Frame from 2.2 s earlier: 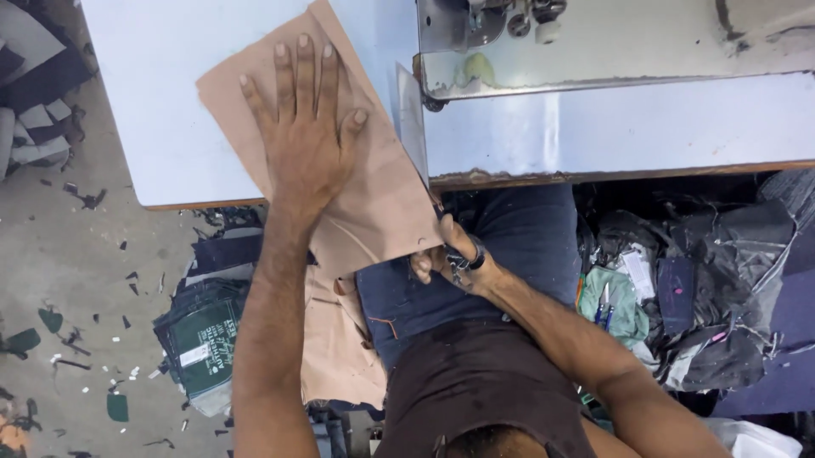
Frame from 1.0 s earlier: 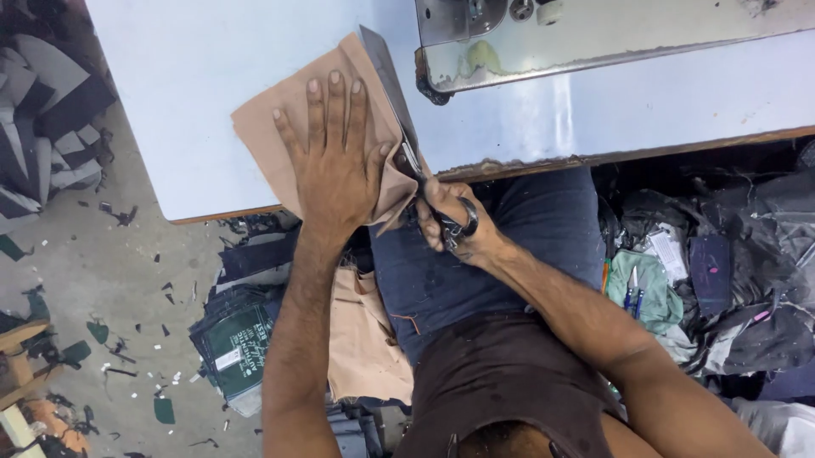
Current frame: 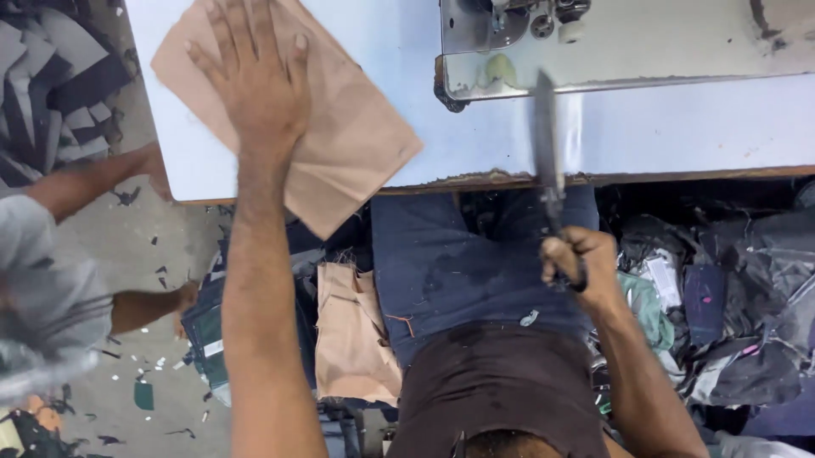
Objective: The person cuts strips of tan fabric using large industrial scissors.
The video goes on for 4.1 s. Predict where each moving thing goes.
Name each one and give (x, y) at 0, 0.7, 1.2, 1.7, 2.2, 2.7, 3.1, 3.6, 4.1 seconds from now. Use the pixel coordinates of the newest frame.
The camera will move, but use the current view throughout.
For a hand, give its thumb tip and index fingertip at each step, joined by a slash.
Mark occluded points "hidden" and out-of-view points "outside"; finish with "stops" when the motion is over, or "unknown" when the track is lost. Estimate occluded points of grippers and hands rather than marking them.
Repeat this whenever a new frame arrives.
tan fabric panels: (290, 104) (314, 118) (330, 119) (310, 143) (331, 144) (328, 142) (333, 145) (332, 147) (341, 145)
large black-handled scissors: (551, 197) (672, 92) (646, 78) stops
left hand: (301, 43)/outside (334, 85)/(300, 40) (344, 107)/(290, 80) (257, 231)/(240, 218) (279, 229)/(258, 217) (280, 226)/(255, 213) (275, 219)/(259, 212) (275, 221)/(266, 212) (290, 222)/(268, 213)
right hand: (544, 240)/(543, 256) (644, 156)/(674, 161) (372, 158)/(360, 118) (338, 168)/(327, 131) (431, 134)/(454, 98) (430, 137)/(447, 102) (433, 142)/(441, 115) (431, 144)/(444, 117) (438, 147)/(444, 120)

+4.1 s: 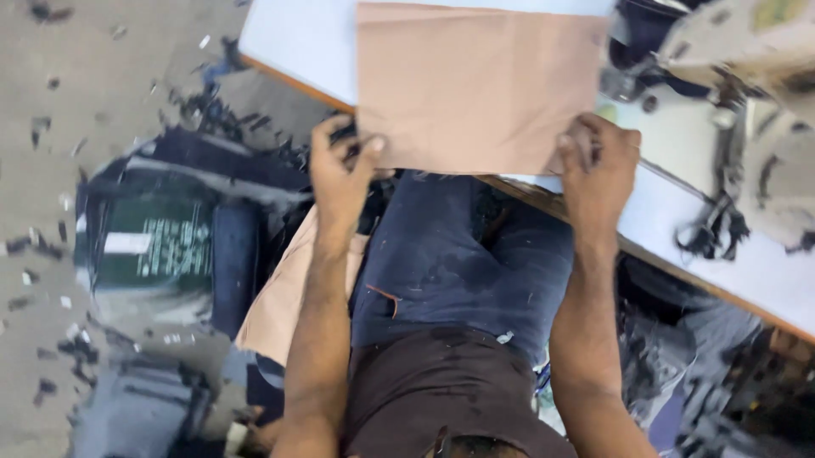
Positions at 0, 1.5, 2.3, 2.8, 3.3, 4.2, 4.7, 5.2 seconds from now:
tan fabric panels: (476, 89) (533, 86) (539, 91) (547, 93) (562, 92) (558, 88) (549, 93) (546, 103)
left hand: (375, 140)/(345, 117) (554, 197)/(566, 168) (550, 185)/(554, 174) (562, 195)/(579, 177) (575, 181)/(584, 174) (571, 186)/(582, 189) (562, 152)/(604, 152) (574, 143)/(573, 146)
right hand: (562, 141)/(585, 119) (576, 197)/(572, 171) (576, 196)/(573, 172) (574, 196)/(575, 172) (575, 194)/(584, 170) (577, 196)/(574, 176) (571, 193)/(570, 181) (569, 208)/(593, 192)

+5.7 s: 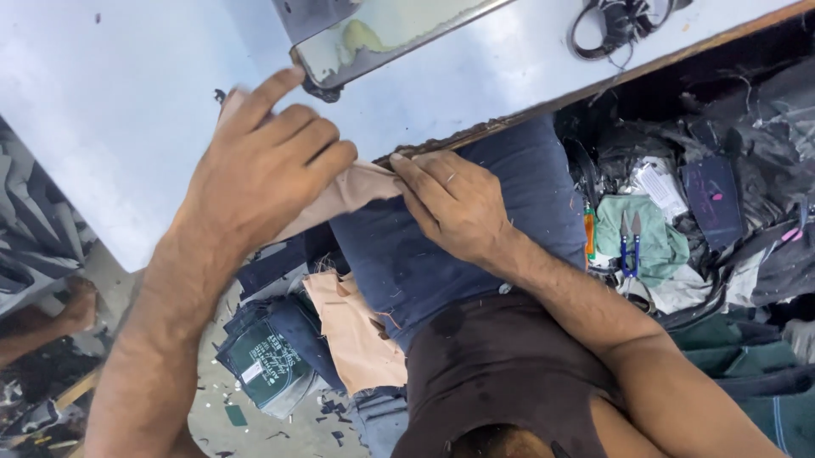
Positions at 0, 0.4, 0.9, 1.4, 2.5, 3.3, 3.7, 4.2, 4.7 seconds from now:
tan fabric panels: (325, 193) (345, 201) (329, 214) (327, 222) (316, 222) (282, 173) (256, 117) (223, 106) (225, 117)
left hand: (328, 152)/(337, 150) (320, 216)/(320, 210) (300, 232)/(302, 221) (310, 229)/(303, 225) (289, 233)/(281, 227) (212, 195)/(185, 159) (188, 196)/(154, 183) (234, 218)/(216, 202) (255, 222)/(225, 197)
right hand: (401, 181)/(396, 155) (391, 191)/(373, 175) (371, 203)/(351, 189) (363, 211)/(344, 203) (362, 210)/(336, 207) (282, 78)/(259, 84) (155, 126)/(110, 113) (239, 153)/(216, 132) (194, 55)/(166, 26)

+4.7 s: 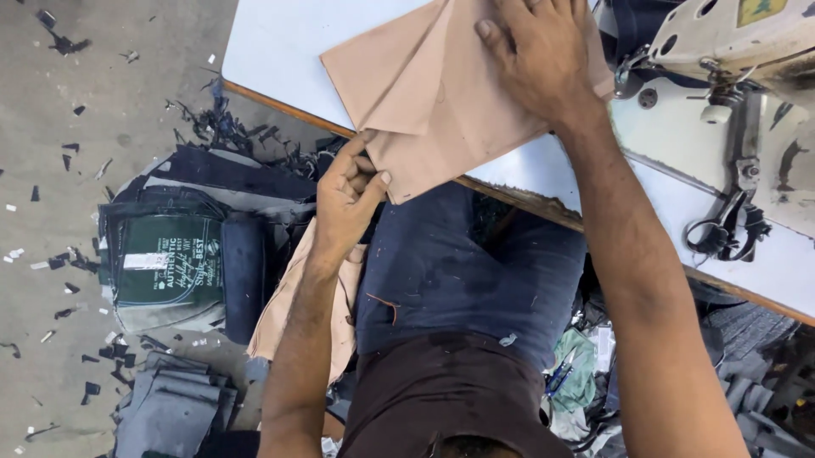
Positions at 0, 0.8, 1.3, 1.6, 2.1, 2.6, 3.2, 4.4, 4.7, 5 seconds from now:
tan fabric panels: (461, 87) (464, 106) (469, 107) (471, 103) (462, 100) (468, 103) (474, 105) (498, 114) (407, 164) (404, 164)
left hand: (386, 173)/(375, 132) (390, 155)/(370, 109) (389, 158)/(366, 106) (391, 161)/(369, 106) (385, 157)/(372, 119) (384, 155)/(375, 118) (389, 154)/(379, 119) (383, 165)/(377, 126) (408, 199)/(401, 161) (408, 218)/(398, 177)
right hand: (490, 30)/outside (529, 86)/(545, 44) (523, 132)/(517, 102) (486, 61)/(497, 44) unknown

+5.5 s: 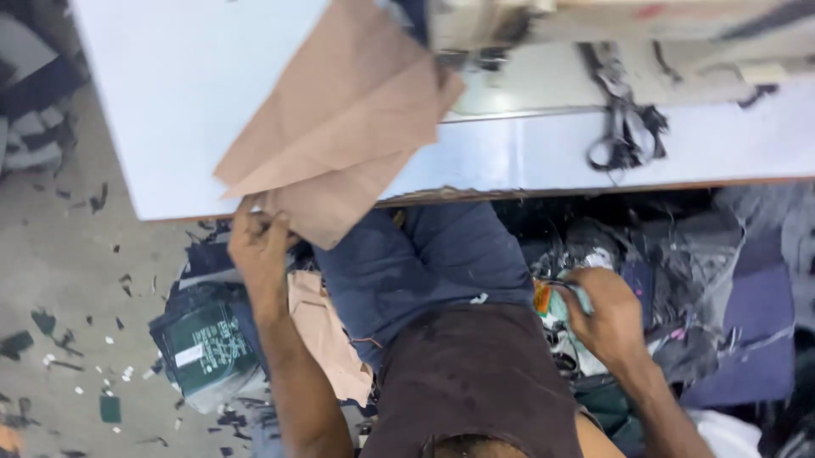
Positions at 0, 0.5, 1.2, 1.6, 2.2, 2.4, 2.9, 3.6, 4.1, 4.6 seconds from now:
tan fabric panels: (344, 127) (299, 114) (279, 128) (261, 132) (266, 128) (278, 131) (273, 142) (265, 142) stops
large black-handled scissors: (618, 92) (618, 92) (618, 92) (618, 92) (597, 33) (591, 92) (465, 257) (376, 239) stops
blue thread snips: (558, 282) (301, 138) (266, 76) (268, 57) stops
left hand: (281, 214)/(253, 188) (263, 207)/(234, 178) (246, 213)/(218, 185) (233, 216)/(209, 194) (236, 213)/(220, 194) (238, 213)/(224, 195) (236, 221)/(211, 197) (238, 225)/(200, 202) (234, 224)/(197, 202) (222, 219)/(193, 199)
right hand: (561, 291)/(565, 276) (316, 142)/(302, 124) (274, 85)/(259, 69) (346, 149)/(329, 128) (535, 123)/(548, 92) (514, 171)/(516, 164) (405, 308)/(427, 301) (314, 289)/(332, 282) (315, 285)/(336, 283) (321, 286)/(343, 288)

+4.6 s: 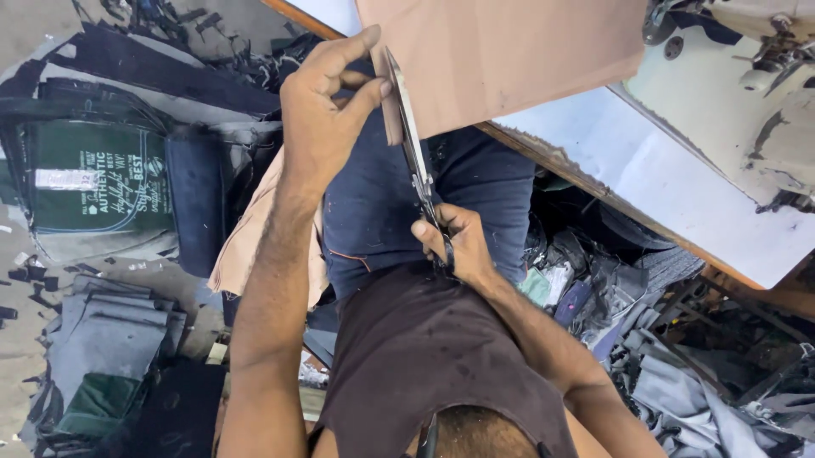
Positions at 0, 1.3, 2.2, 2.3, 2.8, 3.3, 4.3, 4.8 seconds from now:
tan fabric panels: (499, 38) (493, 11) (496, 11) (504, 52) (504, 52) (504, 52) (517, 42) (508, 35)
large black-handled scissors: (420, 183) (398, 115) (388, 93) (396, 89) (641, 160) (594, 182) (493, 228) (445, 184)
narrow tan fabric strip: (387, 99) (372, 48) (360, 40) (348, 40) (429, 148) (480, 217) stops
left hand: (386, 85)/(375, 32) (364, 47)/outside (354, 18)/outside (345, 39)/outside (528, 225)/(542, 217) (515, 184)/(526, 170) (409, 103)/(406, 76) (412, 108)/(405, 75)
right hand: (416, 225)/(426, 236) (385, 157)/(402, 179) (384, 141)/(405, 169) (394, 140)/(413, 167) (614, 220)/(605, 224) (571, 233)/(569, 238) (509, 274)/(503, 272) (444, 230)/(441, 223)

